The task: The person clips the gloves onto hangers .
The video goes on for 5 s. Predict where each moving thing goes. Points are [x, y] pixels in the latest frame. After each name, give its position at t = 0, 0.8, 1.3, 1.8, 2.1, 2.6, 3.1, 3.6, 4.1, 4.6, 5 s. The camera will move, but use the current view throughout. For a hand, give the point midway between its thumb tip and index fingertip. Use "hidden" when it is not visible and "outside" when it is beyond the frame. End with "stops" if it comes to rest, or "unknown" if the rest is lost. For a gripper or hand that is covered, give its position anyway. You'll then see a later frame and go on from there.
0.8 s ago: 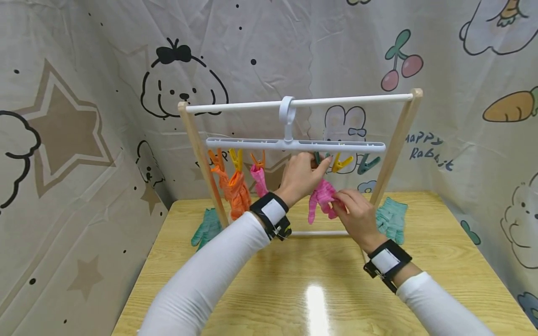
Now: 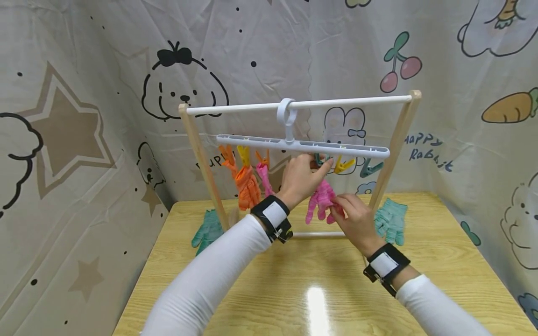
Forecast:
pink glove: [322, 201] [322, 202] [324, 201] [317, 198] [309, 195] [314, 196] stops
left hand: [320, 166] [316, 168] [315, 165] [309, 168] [304, 172] [301, 185] [297, 201] [287, 219] [281, 232] [274, 245] [267, 245]
right hand: [323, 202] [323, 204] [322, 205] [324, 203] [323, 204] [326, 208] [326, 218] [323, 229] [317, 238] [314, 246] [310, 250]

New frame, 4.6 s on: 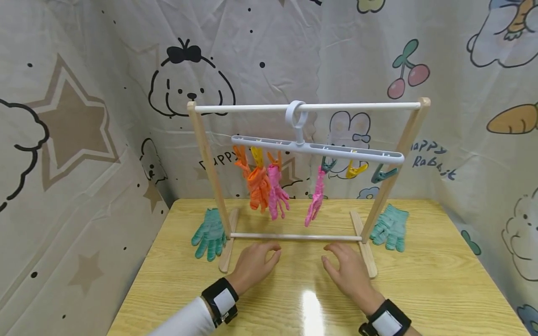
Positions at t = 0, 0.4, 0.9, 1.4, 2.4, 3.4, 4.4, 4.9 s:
left hand: [276, 246] [268, 247] [250, 244] [234, 241] [211, 226] [212, 237] [205, 242] [202, 240]
right hand: [316, 249] [311, 253] [302, 255] [295, 255] [272, 263] [261, 272] [261, 272] [264, 264]

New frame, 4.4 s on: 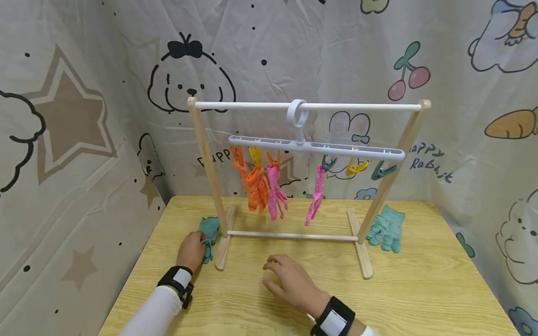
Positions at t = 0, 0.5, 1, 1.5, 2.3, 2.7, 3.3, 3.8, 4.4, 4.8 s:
teal glove: [208, 236] [203, 235] [202, 234] [206, 239] [226, 236] [236, 232] [249, 229] [266, 222] [283, 214] [298, 209]
left hand: [202, 240] [199, 238] [198, 239] [201, 246] [216, 245] [225, 241] [238, 238] [252, 232] [267, 225] [281, 221]
right hand: [258, 270] [261, 262] [262, 258] [265, 256] [274, 253] [282, 251] [294, 249] [302, 246] [310, 241] [317, 236]

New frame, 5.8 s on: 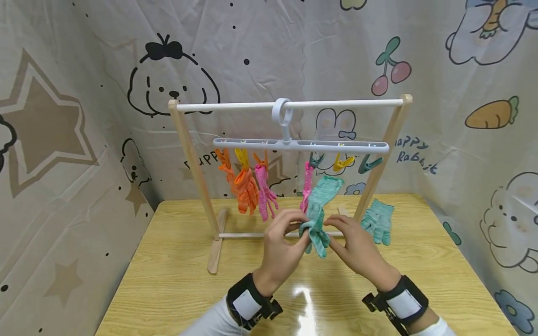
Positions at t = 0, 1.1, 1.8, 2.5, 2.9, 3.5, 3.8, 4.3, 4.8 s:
teal glove: [319, 211] [324, 214] [324, 215] [322, 218] [322, 220] [323, 221] [324, 223] [325, 221] [324, 218]
left hand: [304, 222] [309, 223] [308, 224] [306, 229] stops
right hand: [318, 228] [328, 216] [341, 196] [336, 180] [336, 172] [336, 159] [334, 158] [327, 160] [327, 160]

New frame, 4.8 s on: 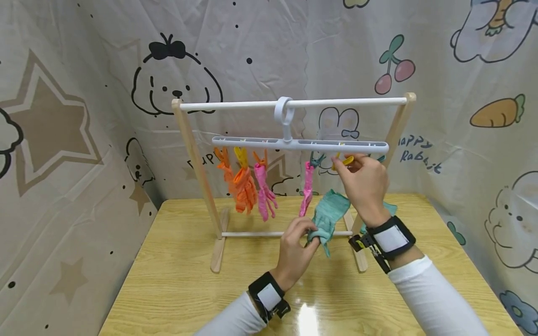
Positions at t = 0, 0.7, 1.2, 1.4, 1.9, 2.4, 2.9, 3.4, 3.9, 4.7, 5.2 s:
teal glove: [327, 217] [326, 206] [320, 201] [320, 199] [318, 197] [316, 194] [317, 192] [318, 192] [320, 200] [313, 197] [314, 195]
left hand: [310, 230] [311, 223] [306, 217] [304, 216] [303, 213] [304, 210] [307, 207] [308, 203] [312, 197] [304, 191] [306, 191]

